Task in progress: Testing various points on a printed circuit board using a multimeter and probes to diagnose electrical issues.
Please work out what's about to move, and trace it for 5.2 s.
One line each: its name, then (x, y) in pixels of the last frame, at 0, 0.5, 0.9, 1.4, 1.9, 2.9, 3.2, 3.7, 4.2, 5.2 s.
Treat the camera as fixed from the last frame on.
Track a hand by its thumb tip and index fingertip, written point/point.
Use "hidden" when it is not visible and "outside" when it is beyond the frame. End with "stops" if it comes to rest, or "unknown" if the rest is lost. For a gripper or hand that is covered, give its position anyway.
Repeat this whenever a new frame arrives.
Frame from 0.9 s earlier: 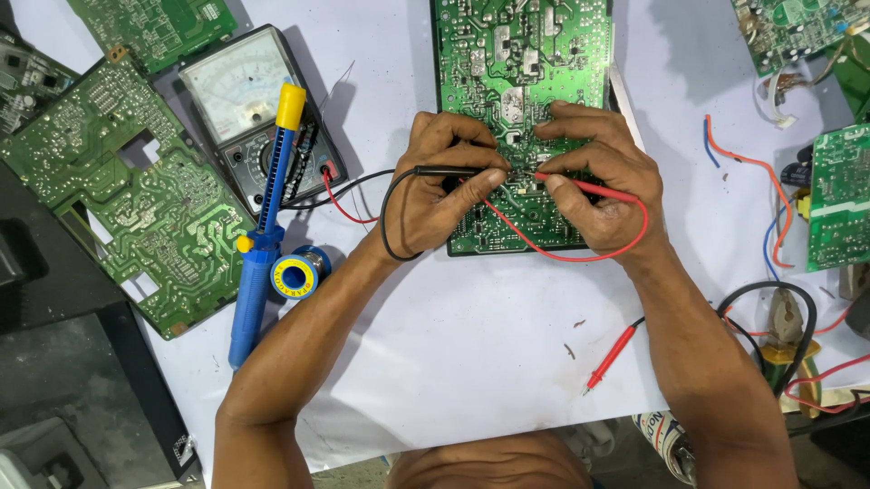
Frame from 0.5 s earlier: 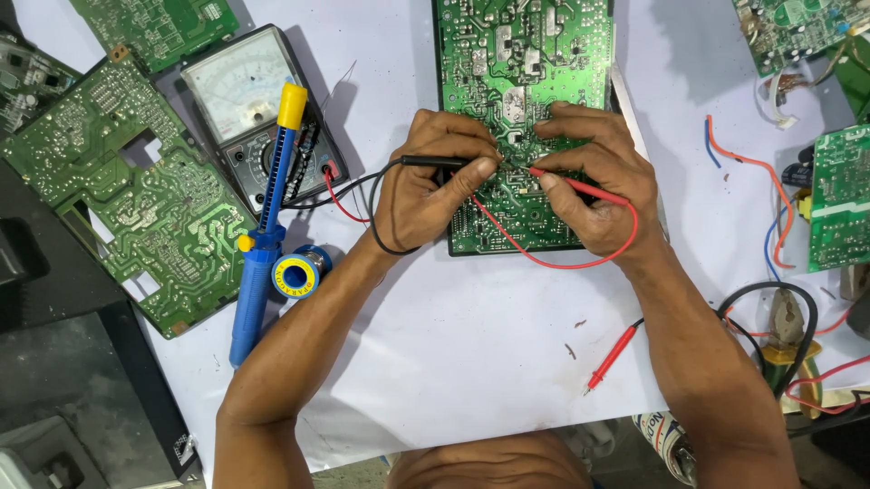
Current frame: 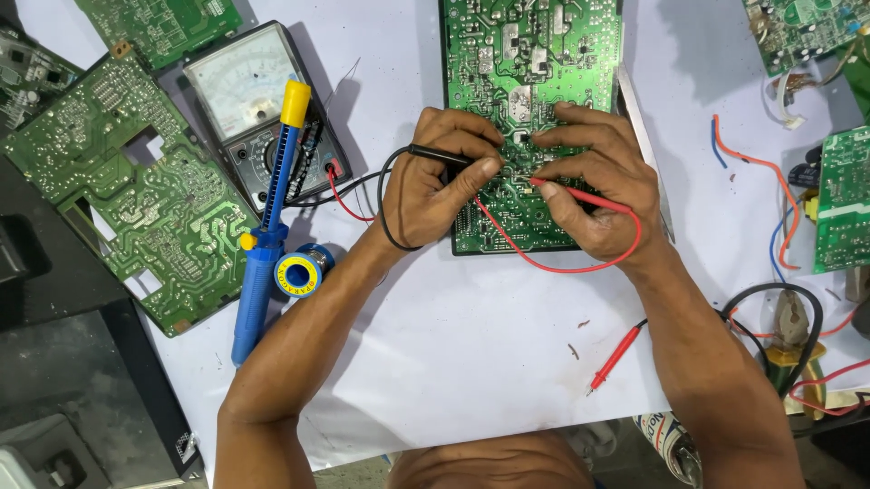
green circuit board with black frame: (531, 118) (532, 118) (532, 118) (532, 114) (531, 115) (529, 95) (528, 92) (526, 91) stops
black multimeter probe: (443, 156) (442, 157) (443, 157) (446, 164) (451, 167) (440, 163) (462, 187) (470, 187) (469, 185) (474, 195)
red multimeter probe: (580, 194) (574, 192) (573, 192) (582, 190) (596, 191) (578, 181) (599, 165) (600, 170) (608, 174) (609, 183)
left hand: (494, 162)/(496, 162) (493, 160)/(496, 162) (494, 161)/(497, 163) (499, 169)/(505, 172) (503, 173)/(512, 174) (492, 161)/(502, 155) (515, 186)/(521, 176) (519, 187)/(525, 178) (519, 187)/(527, 176) (524, 190)/(529, 161)
right hand: (545, 179)/(536, 174) (537, 182)/(532, 170) (537, 182)/(532, 170) (545, 177)/(542, 172) (559, 177)/(555, 185) (542, 175)/(540, 156) (567, 158)/(565, 139) (562, 168)/(552, 163) (567, 175)/(562, 158) (567, 174)/(565, 163)

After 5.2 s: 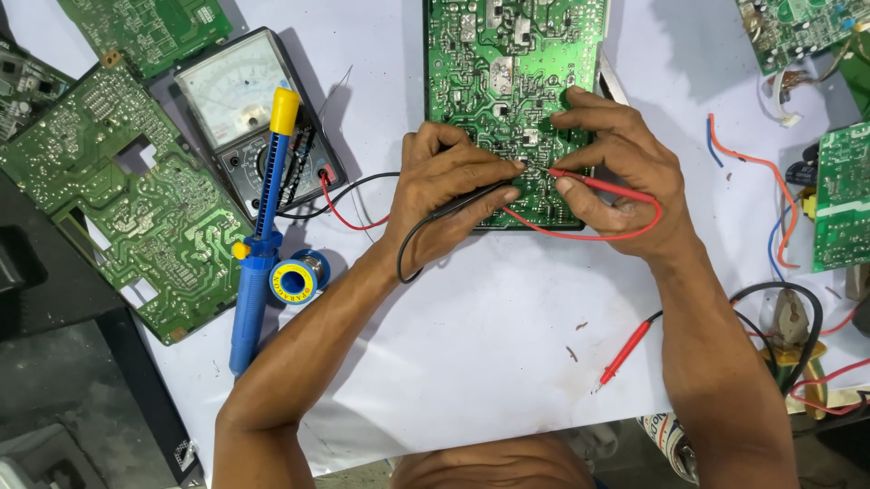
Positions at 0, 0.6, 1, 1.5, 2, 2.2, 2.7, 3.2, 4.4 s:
left hand: (516, 193)/(521, 165) (518, 190)/(522, 164) (520, 189)/(526, 168) (524, 188)/(530, 164) (525, 186)/(531, 162) (523, 182)/(530, 163) (526, 181)/(533, 155) (522, 178)/(528, 151) (523, 174)/(530, 143)
right hand: (559, 176)/(557, 166) (563, 170)/(559, 162) (558, 173)/(558, 164) (559, 171)/(557, 160) (559, 171)/(556, 158) (560, 169)/(557, 159) (565, 161)/(564, 150) (569, 157)/(567, 149) (562, 149)/(565, 136)

